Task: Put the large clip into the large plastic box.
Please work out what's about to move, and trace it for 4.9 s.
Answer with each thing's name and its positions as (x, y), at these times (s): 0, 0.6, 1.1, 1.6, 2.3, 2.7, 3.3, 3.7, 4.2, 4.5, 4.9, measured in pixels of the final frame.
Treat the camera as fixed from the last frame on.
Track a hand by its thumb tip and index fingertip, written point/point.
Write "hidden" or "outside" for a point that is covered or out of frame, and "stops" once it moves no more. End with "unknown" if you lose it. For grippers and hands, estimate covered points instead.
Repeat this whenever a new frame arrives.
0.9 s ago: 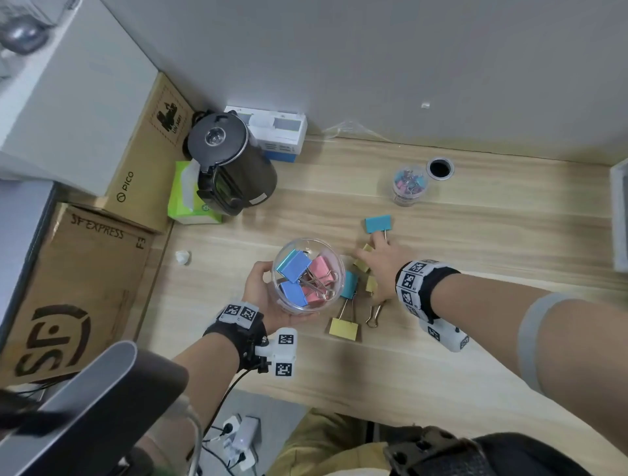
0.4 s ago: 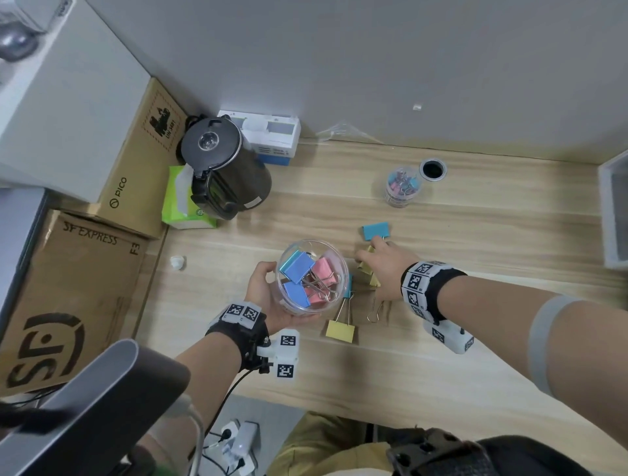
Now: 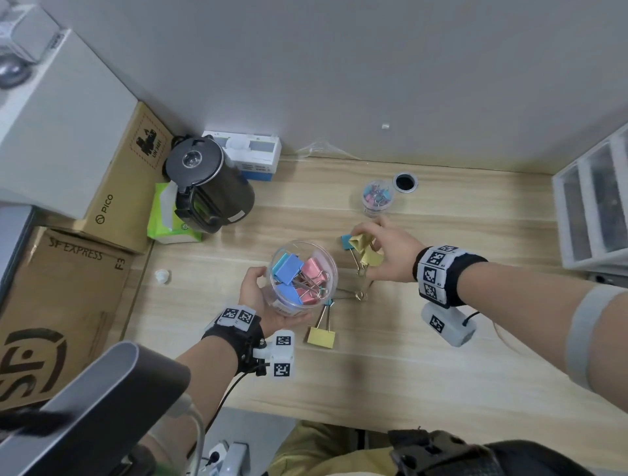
large clear round plastic box: (301, 277) (320, 276) (327, 280) (318, 283) (280, 297) (279, 285) (281, 288) (292, 269) (314, 279) (311, 282) (306, 284)
large yellow binder clip: (359, 242) (320, 266) (315, 269) (303, 282) (265, 297) (264, 285) (266, 288) (277, 266) (306, 260) (299, 268) (289, 278)
large yellow binder clip: (372, 257) (346, 269) (345, 254) (334, 275) (293, 288) (292, 276) (295, 279) (307, 260) (311, 265) (314, 269) (317, 274)
large teal binder clip: (346, 241) (346, 241) (346, 241) (346, 241) (347, 244) (340, 262) (330, 282) (335, 221) (328, 263) (326, 297) (317, 302)
large teal binder clip: (329, 302) (329, 302) (329, 302) (329, 302) (329, 302) (329, 302) (328, 289) (310, 229) (315, 291) (305, 294) (295, 297)
left hand: (272, 269)/(300, 277) (304, 263)/(328, 274) (303, 267)/(331, 281) (292, 273)/(321, 283) (256, 287)/(287, 292) (255, 277)/(283, 281) (255, 279)/(285, 284) (266, 260)/(296, 271) (302, 256)/(332, 274) unknown
right hand: (364, 277)/(353, 236) (340, 291)/(315, 251) (339, 265)/(333, 244) (362, 244)/(357, 233) (342, 259)/(347, 236) (336, 280)/(337, 256) (327, 299)/(333, 277) (317, 252)/(311, 215) (342, 287)/(317, 248) (344, 307)/(296, 288) (322, 289)/(319, 277)

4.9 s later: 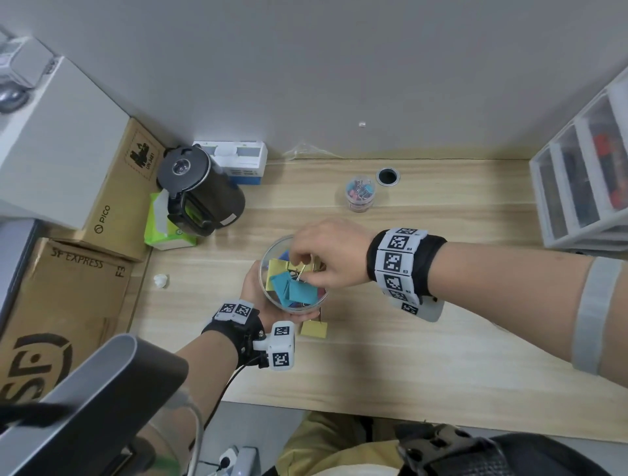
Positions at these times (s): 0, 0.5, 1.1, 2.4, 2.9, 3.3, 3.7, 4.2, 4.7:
large clear round plastic box: (292, 277) (272, 289) (254, 301) (345, 268) (377, 261) (378, 263) (353, 261) (348, 258) (360, 246)
large yellow binder clip: (276, 272) (250, 289) (232, 301) (325, 264) (351, 256) (350, 258) (328, 258) hidden hidden
large yellow binder clip: (302, 266) (277, 276) (258, 290) hidden (392, 254) (391, 255) hidden hidden hidden
large yellow binder clip: (314, 329) (314, 329) (316, 326) (343, 250) (370, 246) (370, 246) (348, 244) (344, 242) (368, 223)
large teal binder clip: (303, 292) (281, 304) (263, 317) (354, 280) (382, 281) (383, 282) (363, 278) (350, 268) hidden
large teal binder clip: (282, 289) (257, 302) (239, 316) (337, 275) (361, 274) (361, 276) (341, 275) hidden hidden
clear round plastic lid: (513, 300) (513, 300) (513, 300) (513, 300) (513, 300) (488, 287) (393, 230) (357, 248) (375, 239)
left hand: (286, 261)/(311, 272) (254, 275)/(278, 279) (235, 287)/(262, 291) (338, 240)/(362, 265) (365, 239)/(386, 260) (361, 239)/(383, 264) (334, 238)/(360, 257) (330, 237)/(361, 251) (338, 224)/(355, 237)
right hand: (303, 276)/(300, 266) (295, 246)/(293, 243) (331, 310)/(322, 310) (349, 257)/(341, 237) (473, 277)/(494, 233) (493, 311)/(498, 267) (388, 268)/(376, 187) (343, 287)/(345, 219) (348, 242)/(383, 220)

